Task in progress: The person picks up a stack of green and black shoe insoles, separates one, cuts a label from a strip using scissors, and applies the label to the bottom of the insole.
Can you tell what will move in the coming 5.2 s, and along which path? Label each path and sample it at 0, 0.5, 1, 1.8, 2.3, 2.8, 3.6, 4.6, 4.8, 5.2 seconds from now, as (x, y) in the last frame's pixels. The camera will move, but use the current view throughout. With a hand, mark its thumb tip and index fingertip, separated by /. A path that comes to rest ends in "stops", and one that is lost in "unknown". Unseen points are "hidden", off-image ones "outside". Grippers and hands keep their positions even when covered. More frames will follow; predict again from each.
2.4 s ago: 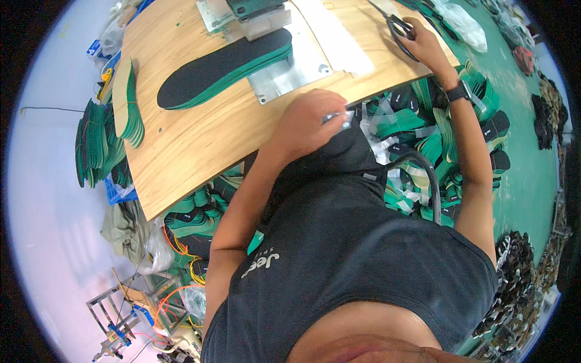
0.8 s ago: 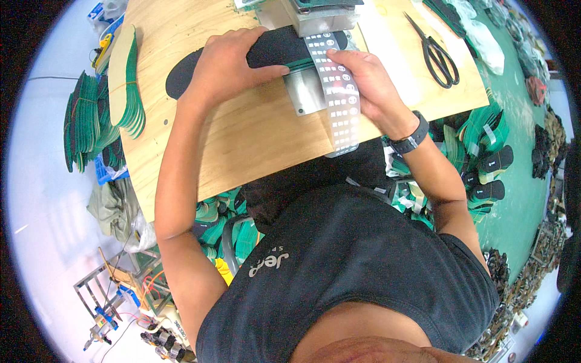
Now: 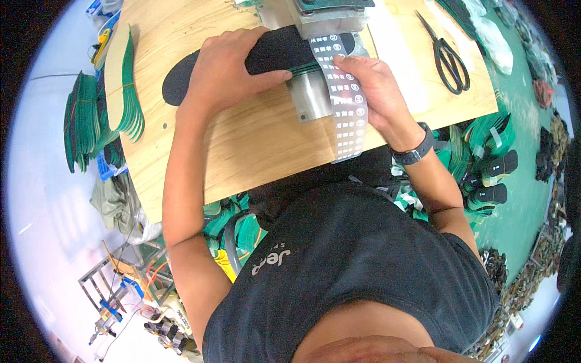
clear strip of logo labels: (345, 96) (342, 102) (343, 100) (348, 97) (346, 97) (342, 104) (342, 99) (338, 106) (338, 104) (355, 102)
left hand: (278, 73)/(267, 30) (280, 73)/(267, 30) (279, 69)/(266, 43) (235, 56)/(231, 57) (239, 59)/(241, 50) (283, 71)/(267, 36) (223, 40)/(223, 48) (280, 73)/(260, 47) (278, 73)/(258, 47) (228, 39)/(230, 41)
right hand: (339, 59)/(331, 70) (335, 57)/(327, 71) (348, 56)/(339, 69) (346, 58)/(342, 71) (344, 57)/(338, 71) (344, 57)/(337, 74) (343, 56)/(339, 72) (342, 57)/(337, 78) (343, 58)/(338, 77) (371, 49)/(362, 57)

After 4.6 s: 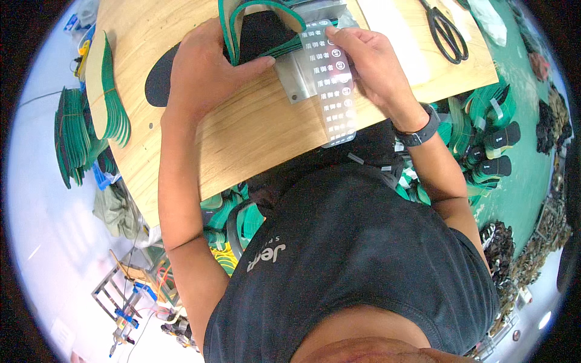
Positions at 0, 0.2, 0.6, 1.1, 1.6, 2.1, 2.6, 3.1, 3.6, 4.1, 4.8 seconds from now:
stack of black and green insoles: (247, 38) (249, 36) (234, 43) (235, 47) (242, 43) (247, 36) (230, 44) (230, 48) (243, 38) (241, 39) (227, 45)
clear strip of logo labels: (331, 82) (331, 80) (349, 76) (332, 72) (331, 79) (334, 74) (330, 79) (330, 76) (330, 85) (361, 77) (330, 74)
left hand: (264, 54)/(239, 29) (262, 53)/(237, 30) (203, 25)/(207, 27) (196, 25)/(201, 27) (231, 37)/(220, 32) (250, 51)/(230, 38) (198, 30)/(199, 37) (200, 31)/(201, 36) (252, 50)/(231, 33) (234, 44)/(219, 42) (192, 34)/(190, 32)
right hand: (330, 30)/(327, 53) (331, 30)/(328, 51) (361, 20)/(352, 28) (326, 34)/(327, 50) (325, 33)/(325, 52) (334, 30)/(330, 49) (325, 27)/(322, 40) (320, 31)/(323, 46) (322, 28)/(323, 51) (369, 28)/(360, 37) (320, 33)/(326, 52)

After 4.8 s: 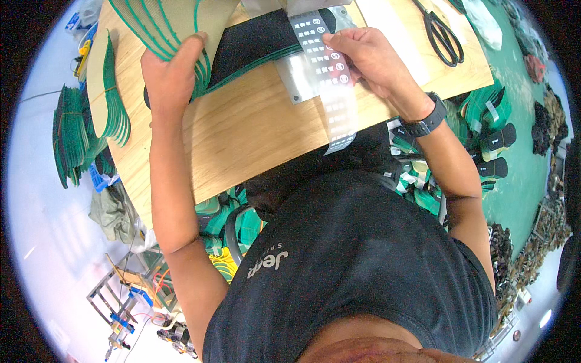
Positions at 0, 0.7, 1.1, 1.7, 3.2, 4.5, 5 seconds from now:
stack of black and green insoles: (231, 47) (247, 40) (234, 44) (226, 52) (245, 45) (224, 49) (244, 38)
clear strip of logo labels: (331, 78) (330, 89) (342, 87) (330, 85) (349, 84) (330, 93) (329, 93)
left hand: (198, 34)/(194, 32) (260, 56)/(241, 35) (226, 36)/(214, 37) (201, 36)/(196, 36) (252, 64)/(235, 38) (197, 39)/(187, 38) (250, 61)/(235, 25)
right hand: (322, 37)/(327, 56) (328, 38)/(332, 59) (361, 34)/(352, 49) (324, 38)/(333, 59) (358, 38)/(352, 55) (322, 37)/(330, 61) (327, 45)/(334, 63)

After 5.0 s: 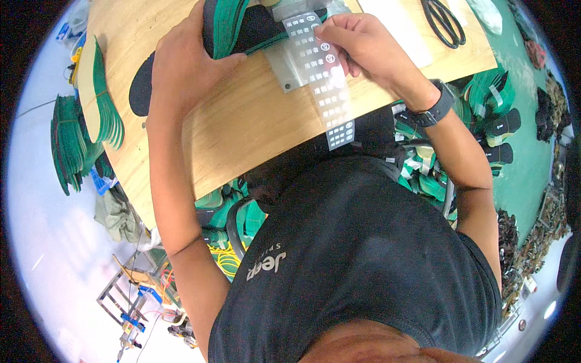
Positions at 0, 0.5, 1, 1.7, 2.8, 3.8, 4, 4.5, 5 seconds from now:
stack of black and green insoles: (231, 29) (202, 43) (198, 48) (230, 32) (187, 56) (195, 49) (196, 47) (194, 51) (217, 62)
clear strip of logo labels: (324, 80) (326, 73) (325, 71) (329, 79) (325, 70) (329, 79) (328, 78) (342, 71) hidden
left hand: (239, 52)/(221, 17) (187, 44)/(175, 41) (178, 42)/(165, 40) (233, 50)/(204, 6) (173, 43)/(162, 43) (176, 42)/(164, 43) (176, 45)/(164, 44) (183, 53)/(166, 51) (183, 91)/(177, 39)
right hand: (319, 30)/(328, 48) (317, 27)/(326, 45) (314, 26)/(329, 47) (318, 28)/(334, 50) (316, 29)/(326, 46) (317, 28)/(328, 46) (313, 25)/(326, 47) (329, 26)/(334, 39) outside

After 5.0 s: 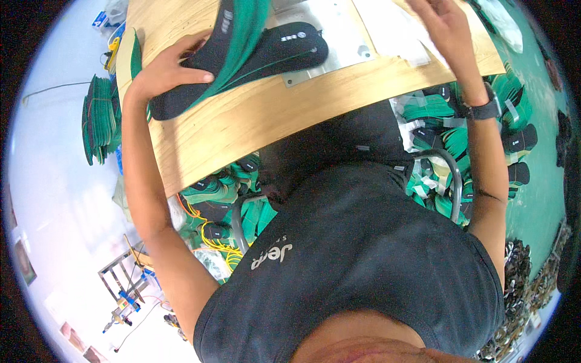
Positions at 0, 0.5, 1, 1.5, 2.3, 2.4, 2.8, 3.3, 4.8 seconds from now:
stack of black and green insoles: (236, 59) (227, 93) (226, 89) (225, 93) (479, 19) (474, 7) (450, 3) stops
stack of tan-backed green and black insoles: (130, 59) (130, 59) (130, 59) (130, 59) (133, 75) (131, 81) (142, 70) (146, 94) (218, 94)
left hand: (205, 79)/(204, 37) (236, 107)/(225, 54) (190, 123)/(152, 84) (180, 126)/(148, 79) (126, 77)/(126, 92) (131, 72)/(129, 89) (136, 72)/(137, 81) (142, 115)/(156, 78) (142, 139)/(119, 83)
right hand: outside (250, 85)/(233, 49) (267, 95)/(249, 62) (246, 109)/(241, 74) outside outside outside (200, 116)/(175, 106) (231, 111)/(204, 62)

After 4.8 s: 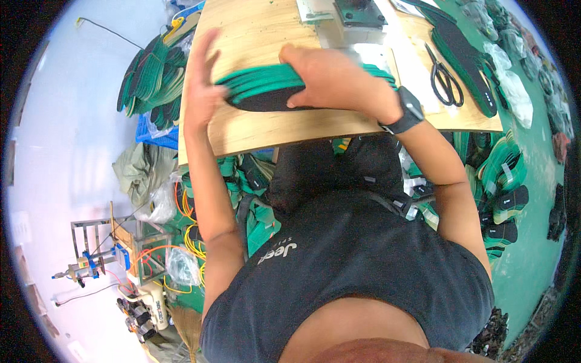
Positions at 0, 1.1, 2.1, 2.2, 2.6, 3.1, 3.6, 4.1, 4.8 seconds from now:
stack of tan-backed green and black insoles: (281, 87) (312, 92) (315, 88) (319, 91) (327, 86) (330, 85) (327, 87) (325, 86) (322, 80)
left hand: (221, 85)/(215, 39) (266, 113)/(253, 76) (264, 87)/(256, 63) (267, 84)/(259, 65) (269, 119)/(258, 72) (270, 119)/(263, 70) (268, 121)/(263, 67) (264, 120)/(262, 76) (264, 113)/(253, 59)
right hand: (293, 100)/(287, 57) (360, 113)/(354, 66) (368, 88)/(373, 70) (371, 86)/(375, 72) (381, 112)/(388, 76) (380, 113)/(389, 76) (382, 115)/(394, 79) (381, 114)/(392, 77) (378, 100)/(387, 65)

